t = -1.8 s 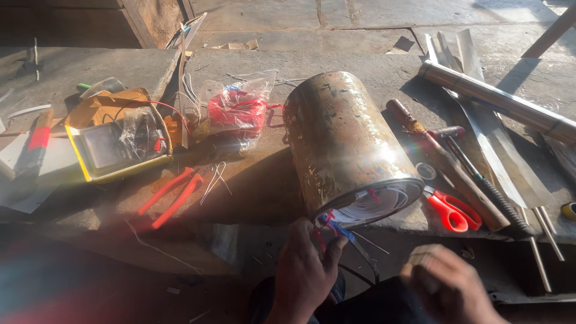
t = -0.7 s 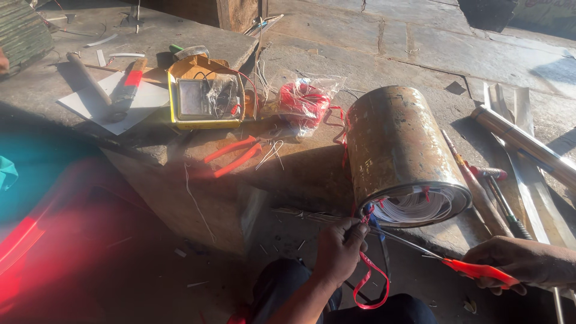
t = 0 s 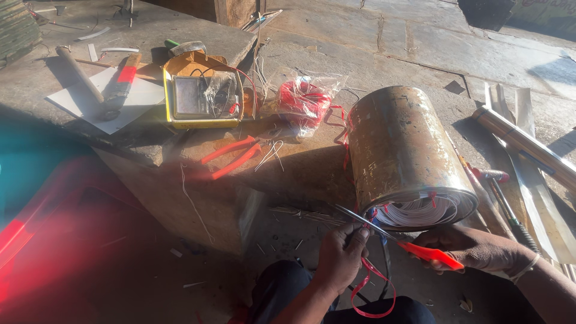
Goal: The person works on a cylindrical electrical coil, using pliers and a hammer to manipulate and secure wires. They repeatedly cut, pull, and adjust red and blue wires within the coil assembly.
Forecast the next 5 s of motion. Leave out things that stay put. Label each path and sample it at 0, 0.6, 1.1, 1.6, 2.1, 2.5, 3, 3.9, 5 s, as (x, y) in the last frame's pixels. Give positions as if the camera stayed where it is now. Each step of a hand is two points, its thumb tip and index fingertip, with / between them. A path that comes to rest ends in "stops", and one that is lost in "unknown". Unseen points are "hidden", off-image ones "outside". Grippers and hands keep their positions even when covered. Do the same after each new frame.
metal cylinder with wire coil: (408, 157) (408, 157) (408, 162) (409, 159) (403, 153) (379, 147) (390, 151) (413, 165) (414, 159)
red-handled scissors: (416, 249) (495, 302) (469, 235) (473, 243) stops
short red ribbon piece: (373, 290) (315, 260) (326, 235) (326, 235) (326, 235) (326, 235) (326, 235) (326, 235) hidden
left hand: (366, 230)/(374, 234) (300, 223)/(306, 227) (381, 202)/(369, 158) (381, 204)/(397, 154) (364, 178)/(384, 136) (340, 194)/(334, 146) (350, 193)/(342, 143) (384, 191)/(397, 155) (360, 199)/(353, 162)
right hand: (439, 259)/(412, 239) (522, 302)/(502, 294) (479, 248)/(477, 233) (436, 204)/(456, 165) (417, 219)/(440, 205) (336, 231)/(331, 232) (400, 226)/(410, 210) (416, 231)/(430, 209) (363, 218)/(382, 190)

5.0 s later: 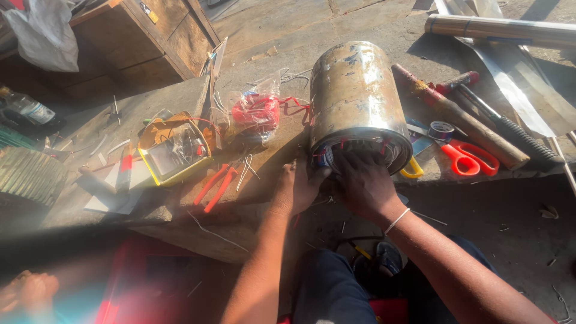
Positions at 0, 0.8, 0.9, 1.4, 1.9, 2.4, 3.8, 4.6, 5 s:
metal cylinder with wire coil: (358, 110) (371, 108) stops
bent wire loop needle: (244, 172) (244, 172) (246, 163) (249, 164) (296, 186) (320, 180) hidden hidden (328, 189)
long red tying ribbon: (301, 112) (301, 112) (301, 112) (301, 112) (301, 112) (301, 112) (351, 209) (339, 208) (340, 208)
left hand: (327, 169)/(306, 141) (272, 165)/(254, 153) (248, 164)/(240, 162) (243, 166)/(240, 171) (281, 188)/(280, 180) (317, 191)/(315, 192) (331, 175)/(325, 172) (326, 176)/(309, 163) (326, 201)/(313, 185)
right hand: (334, 184)/(336, 153) (336, 183)/(347, 149) (337, 183)/(349, 149) (340, 182)/(349, 147) (339, 191)/(339, 148) (338, 190)/(340, 150) (379, 208)/(383, 203) (367, 172)/(373, 171) (354, 169)/(355, 154)

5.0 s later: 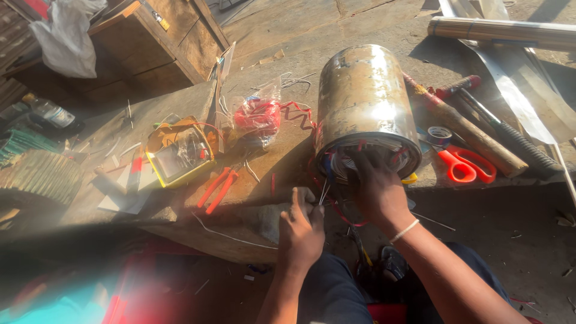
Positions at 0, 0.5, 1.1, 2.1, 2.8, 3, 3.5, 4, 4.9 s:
bent wire loop needle: (323, 193) (319, 207) (323, 179) hidden hidden hidden (321, 186) (279, 181) (270, 185)
long red tying ribbon: (340, 212) (304, 177) (358, 205) (362, 196) (342, 184) (333, 182) (321, 180) (318, 188) (332, 188)
left hand: (320, 205)/(307, 190) (309, 227)/(303, 220) (322, 197)/(318, 184) (327, 181)/(321, 174) (327, 180)/(319, 166) (325, 182)/(320, 169) (316, 199)/(306, 187) (268, 190)/(261, 184) (338, 204)/(334, 206)
right hand: (349, 174)/(349, 159) (332, 189)/(330, 178) (352, 195)/(354, 190) (373, 183)/(367, 175) (358, 168)/(361, 166) (351, 165)/(349, 157) (349, 161)/(348, 158) (344, 199)/(342, 188) (344, 182)/(348, 177)

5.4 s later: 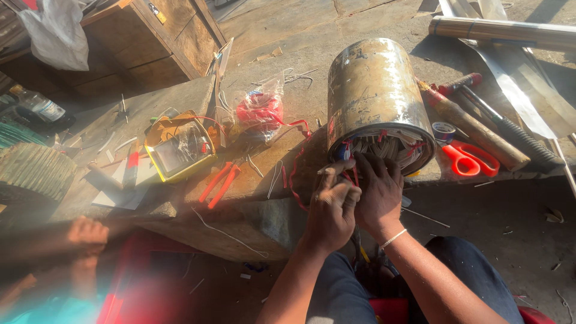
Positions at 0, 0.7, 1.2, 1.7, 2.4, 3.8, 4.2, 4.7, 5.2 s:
wooden stick mallet with reddish end: (472, 124) (472, 124) (446, 104) (462, 100) (412, 92) (472, 251) (378, 208) stops
long red tying ribbon: (347, 178) (343, 177) (334, 181) (330, 186) (323, 187) (321, 188) (321, 198) (313, 195) (310, 195)
left hand: (353, 189)/(349, 193) (322, 181)/(339, 193) (311, 187)/(327, 203) (307, 191)/(322, 207) (292, 188)/(308, 200) (284, 201)/(302, 211) stops
right hand: (345, 182)/(357, 151) (356, 186)/(359, 158) (471, 133)/(487, 121) (451, 161)/(449, 148) (388, 128)/(383, 132) (438, 256)/(450, 233) (410, 264)/(419, 251) (407, 258)/(403, 262) (395, 257)/(393, 266)

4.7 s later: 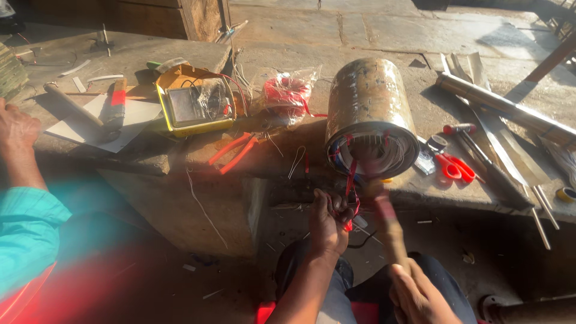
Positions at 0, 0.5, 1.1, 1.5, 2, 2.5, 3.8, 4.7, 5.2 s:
wooden stick mallet with reddish end: (385, 216) (392, 215) (410, 222) (425, 213) (372, 216) (381, 216) (402, 210) (389, 226) (411, 224)
left hand: (312, 181)/(328, 199) (318, 181)/(333, 196) (308, 188)/(329, 202) (308, 189)/(325, 208) (309, 188)/(326, 206) (309, 188)/(326, 204) (306, 188)/(325, 205) (311, 192)/(328, 210) (315, 199)/(333, 210)
right hand: (404, 263)/(393, 267) (400, 259)/(389, 268) (462, 262)/(455, 232) (452, 247)/(465, 216) (387, 272)/(391, 265) (395, 262)/(395, 264) (407, 251)/(400, 260) (418, 256)/(402, 276) (471, 268)/(473, 233)

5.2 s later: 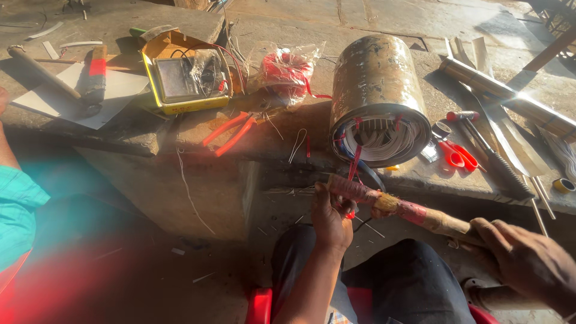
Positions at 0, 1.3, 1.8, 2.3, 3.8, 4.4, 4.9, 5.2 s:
wooden stick mallet with reddish end: (409, 212) (439, 150) stops
long red tying ribbon: (355, 165) (353, 169) (340, 184) (335, 183) (344, 206) (351, 172) (350, 172) (357, 160)
left hand: (315, 185)/(333, 196) (334, 194)/(342, 208) (323, 201)/(325, 208) (321, 195)/(319, 206) (344, 132)/(343, 154) (318, 160)/(329, 178) (354, 196)/(350, 206) (395, 187)/(387, 188)
right hand: (468, 257)/(472, 222) (396, 176)/(395, 180) (350, 192)/(342, 197) (326, 244)/(313, 239) (401, 156)/(386, 149) (386, 170)/(369, 174) (356, 172)/(348, 169) (350, 180)/(347, 172)

